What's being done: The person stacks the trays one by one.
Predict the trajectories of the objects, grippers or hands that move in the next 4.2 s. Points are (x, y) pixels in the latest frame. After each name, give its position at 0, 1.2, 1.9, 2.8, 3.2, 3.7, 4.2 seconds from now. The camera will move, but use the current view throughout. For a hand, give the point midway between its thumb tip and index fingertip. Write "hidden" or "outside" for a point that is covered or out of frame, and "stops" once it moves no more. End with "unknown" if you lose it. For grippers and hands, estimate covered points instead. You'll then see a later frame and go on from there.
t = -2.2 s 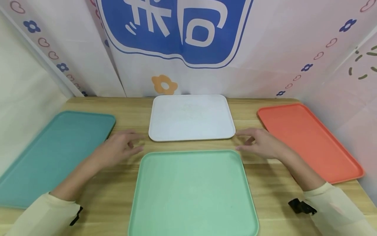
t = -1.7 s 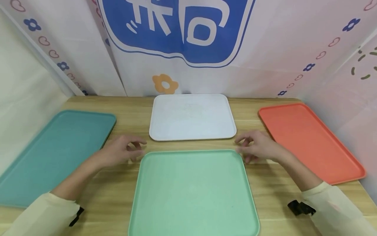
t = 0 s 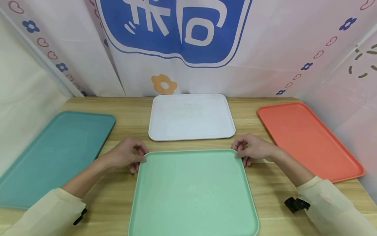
light green tray: (193, 191) (194, 186) (193, 184) (193, 179) stops
left hand: (144, 158) (143, 152) (145, 149) stops
right hand: (228, 154) (229, 150) (229, 147) (229, 144) stops

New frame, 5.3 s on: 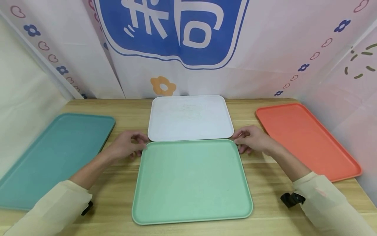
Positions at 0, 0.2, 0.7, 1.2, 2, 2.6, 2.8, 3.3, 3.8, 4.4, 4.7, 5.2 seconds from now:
left hand: (143, 143) (143, 137) (137, 130) (138, 124) (140, 116) (142, 111) (144, 109) (147, 104) (145, 101) stops
right hand: (228, 141) (229, 140) (232, 128) (230, 122) (227, 115) (226, 110) (225, 109) (223, 106) (222, 104) (223, 102) stops

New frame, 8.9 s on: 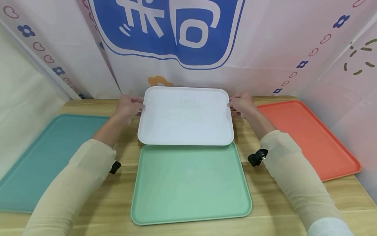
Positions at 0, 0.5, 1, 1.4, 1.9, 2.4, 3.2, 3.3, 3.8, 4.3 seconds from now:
white tray: (186, 116) (187, 117) (187, 120) (188, 123) (189, 126) (190, 129) (189, 135) (189, 136) (189, 140) (189, 143)
left hand: (140, 103) (140, 102) (140, 104) (141, 107) (140, 108) (141, 110) (140, 114) (140, 115) (140, 118) (141, 121)
right hand: (222, 103) (223, 104) (223, 105) (224, 108) (224, 107) (225, 108) (224, 112) (224, 113) (225, 116) (225, 118)

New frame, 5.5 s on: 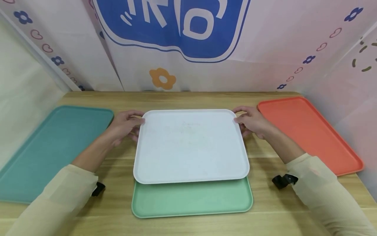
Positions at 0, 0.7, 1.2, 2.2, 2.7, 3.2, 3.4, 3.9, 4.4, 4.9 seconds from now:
white tray: (191, 145) (192, 147) (191, 149) (191, 157) (191, 158) (191, 162) (192, 162) (192, 164) stops
left hand: (141, 118) (141, 119) (141, 121) (141, 128) (141, 128) (141, 132) stops
right hand: (227, 116) (228, 118) (229, 120) (228, 125) (229, 126) (229, 129) stops

